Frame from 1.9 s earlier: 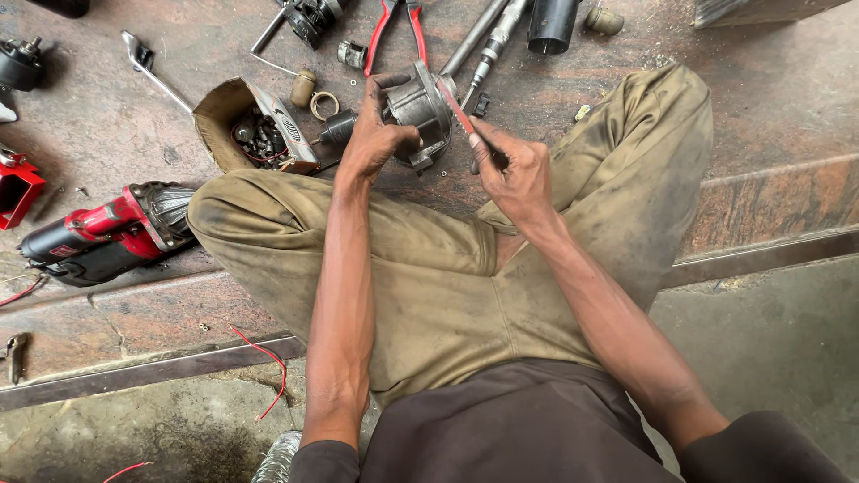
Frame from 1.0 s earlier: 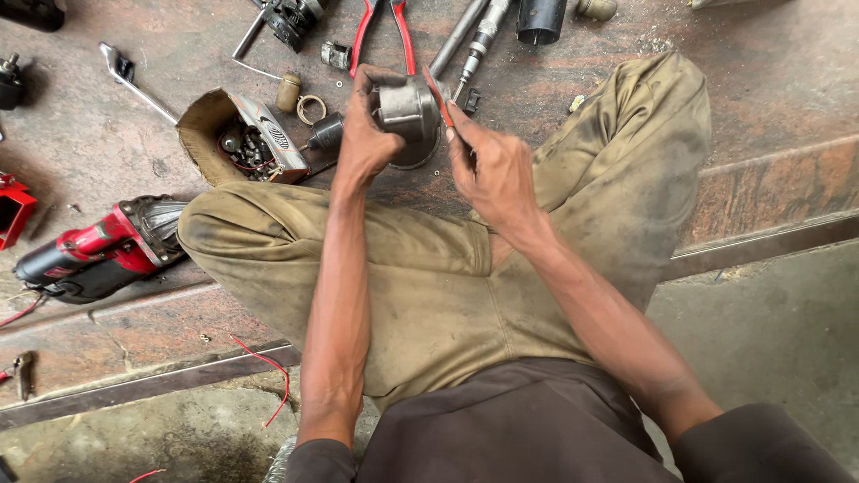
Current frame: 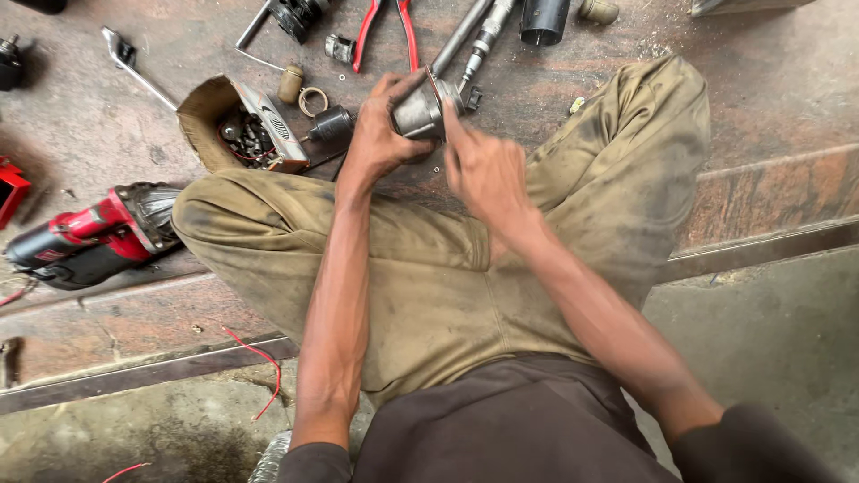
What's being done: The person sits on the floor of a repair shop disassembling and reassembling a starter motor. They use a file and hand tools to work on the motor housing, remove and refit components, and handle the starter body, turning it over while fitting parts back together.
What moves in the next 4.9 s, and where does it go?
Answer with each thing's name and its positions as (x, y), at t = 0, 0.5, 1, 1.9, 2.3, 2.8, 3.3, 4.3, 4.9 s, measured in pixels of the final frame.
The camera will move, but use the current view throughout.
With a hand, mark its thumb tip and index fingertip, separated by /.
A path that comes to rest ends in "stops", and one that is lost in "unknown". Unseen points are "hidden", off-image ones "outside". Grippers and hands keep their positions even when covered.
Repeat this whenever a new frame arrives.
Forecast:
starter motor body with silver housing: (421, 109) (424, 115) (426, 116) (427, 116) (427, 118) (442, 119) (435, 124) (453, 115) (449, 109)
red hacksaw blade file: (439, 98) (440, 108) (453, 133) (450, 123) (468, 123) (469, 118) (457, 113) (484, 120) (486, 94)
left hand: (430, 148)/(421, 70) (428, 153)/(427, 73) (427, 155)/(419, 81) (430, 154)/(423, 82) (431, 154)/(424, 80) (422, 154)/(438, 79) (424, 154)/(432, 89) (438, 118)/(442, 60) (461, 133)/(444, 63)
right hand: (451, 154)/(447, 103) (459, 177)/(459, 123) (468, 173)/(464, 133) (456, 157)/(449, 109) (480, 151)/(474, 114) (482, 161)/(479, 116) (464, 150)/(463, 107) (485, 139)/(473, 100) (481, 112)/(481, 84)

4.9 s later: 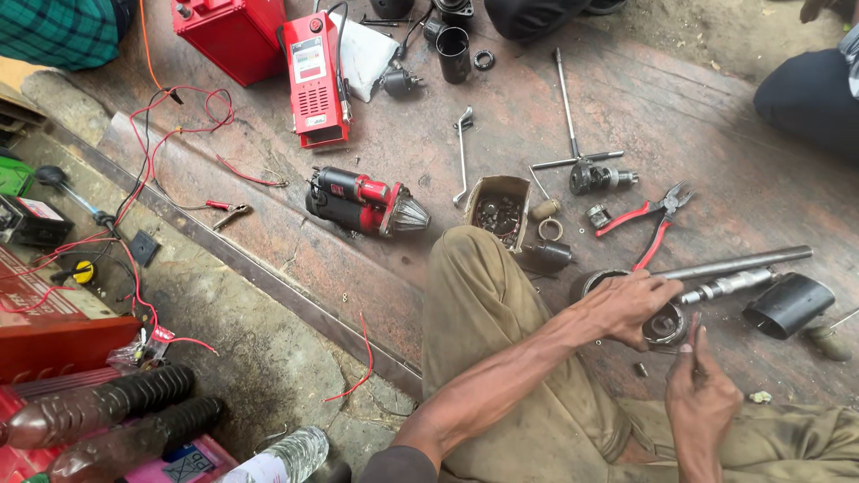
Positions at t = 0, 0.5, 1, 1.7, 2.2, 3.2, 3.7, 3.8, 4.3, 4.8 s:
red hacksaw blade file: (694, 335) (685, 338) (684, 337) (678, 343) (670, 342) (658, 330) (678, 338) (677, 339) (668, 333) (668, 337)
left hand: (646, 343)/(676, 288) (642, 341)/(670, 282) (632, 346)/(656, 293) (626, 343)/(653, 302) (629, 341)/(657, 304) (635, 337)/(644, 288) (635, 338)/(646, 288) (629, 340)/(645, 287) (628, 342)/(643, 288) (648, 340)/(650, 285)

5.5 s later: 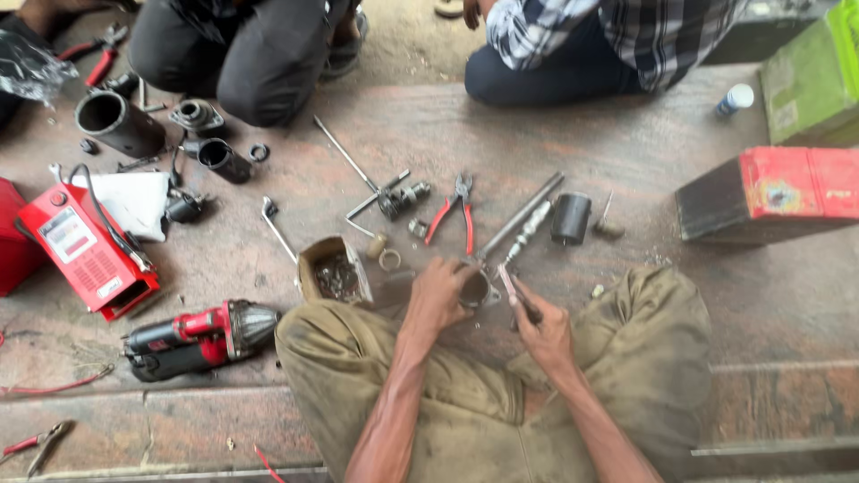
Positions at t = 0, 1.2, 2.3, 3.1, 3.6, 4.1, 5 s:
red hacksaw blade file: (510, 286) (511, 287) (573, 262) (515, 287) (535, 277) (554, 267) (554, 267)
left hand: (467, 309)/(477, 262) (459, 315)/(451, 253) (454, 310)/(449, 255) (467, 296)/(458, 255) (452, 298)/(454, 253) (365, 237)/(330, 216) (344, 223)/(311, 216)
right hand: (512, 300)/(514, 275) (503, 296)/(506, 270) (554, 279)/(569, 252) (529, 306)/(533, 277) (536, 287)/(549, 254) (428, 235)/(400, 202) (424, 208)/(393, 177)

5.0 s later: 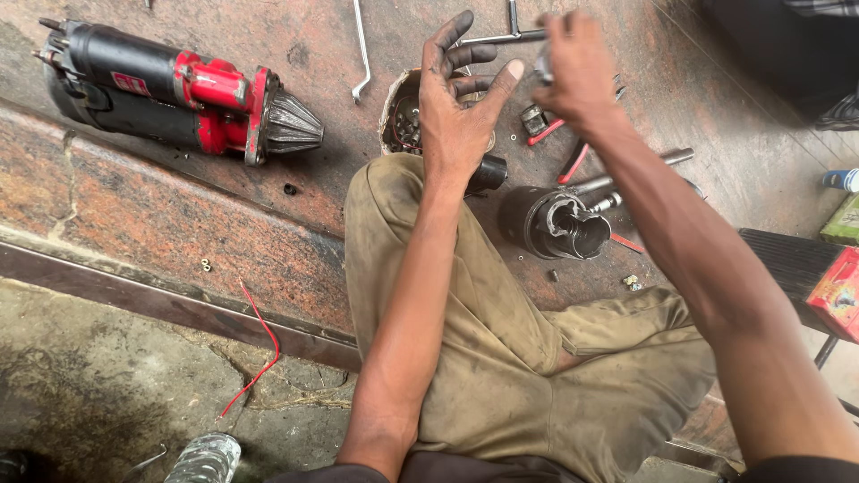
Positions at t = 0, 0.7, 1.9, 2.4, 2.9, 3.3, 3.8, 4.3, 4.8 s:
dark starter drive gear assembly: (548, 64) (627, 238) (580, 232) (579, 237) (595, 238) stops
left hand: (520, 74)/(463, 20) (582, 177)/(585, 109) (522, 234)/(551, 176) (511, 242)/(551, 180) (480, 74)/(449, 26) (490, 70)/(476, 47) (472, 68)/(460, 53) (497, 78)/(477, 50) (514, 95)/(504, 68)
right hand: (545, 91)/(548, 25) (617, 277)/(641, 196) (559, 269)/(626, 200) (538, 252)/(613, 205) (563, 259)/(639, 205) (608, 217)/(636, 166) (591, 166)/(602, 126) (586, 253)/(600, 233) (570, 246)/(590, 226)

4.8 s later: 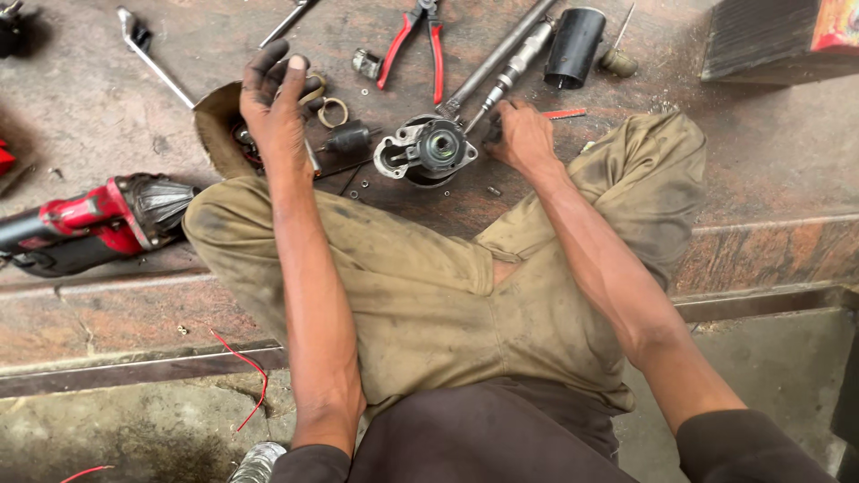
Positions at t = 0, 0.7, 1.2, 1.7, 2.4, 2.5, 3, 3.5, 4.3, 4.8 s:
dark starter drive gear assembly: (440, 145) (440, 145) (436, 146) (448, 142) (449, 140) (447, 138) (447, 142) (434, 129) (436, 140) (429, 139)
small black rubber insert: (494, 129) (442, 135) (428, 147) (425, 148) hidden hidden hidden hidden hidden hidden
left hand: (298, 65)/(281, 46) (397, 134)/(392, 112) (424, 142)/(422, 125) (404, 117)/(392, 82) (423, 141)/(406, 114) (428, 144)/(413, 118) (433, 149)/(418, 119) (416, 147)/(415, 128) (440, 208)/(410, 131) (379, 179)/(408, 83)
right hand: (497, 150)/(504, 119) (450, 169)/(451, 116) (420, 159)/(450, 121) (427, 172)/(435, 125) (446, 165)/(439, 118) (450, 165)/(440, 121) (434, 165)/(421, 123) (453, 165)/(447, 134) (473, 165)/(470, 128) (453, 165)/(455, 148)

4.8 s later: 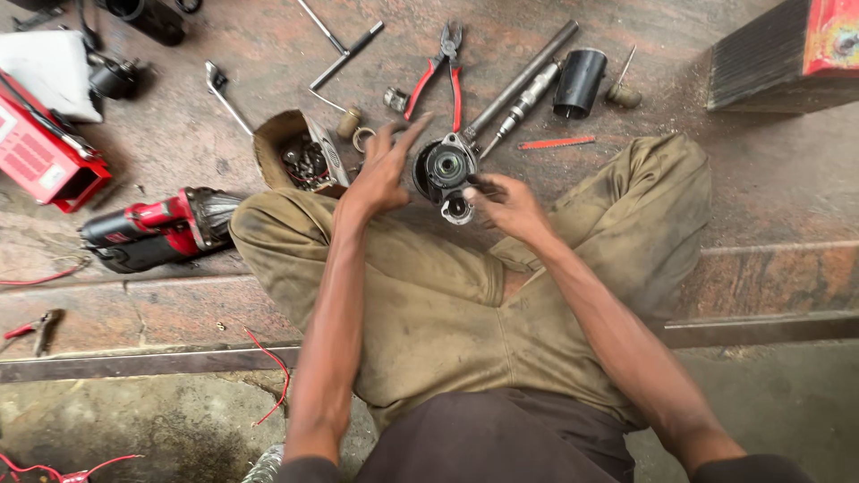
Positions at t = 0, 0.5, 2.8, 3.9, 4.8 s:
starter motor body with silver housing: (450, 182) (464, 170) (467, 183) (459, 160) (485, 158)
dark starter drive gear assembly: (448, 165) (451, 160) (471, 183) (460, 139) (469, 161)
small cardboard box of bolts: (299, 154) (299, 154) (254, 122) (241, 137) (241, 137)
left hand: (401, 199)/(428, 114) (455, 202)/(431, 127) (286, 54)/(237, 6) (438, 193)/(458, 108) (456, 204)/(448, 129)
right hand: (470, 187)/(472, 173) (481, 179)/(483, 163) (399, 222)/(392, 215) (503, 168)/(517, 129) (503, 165)/(494, 136)

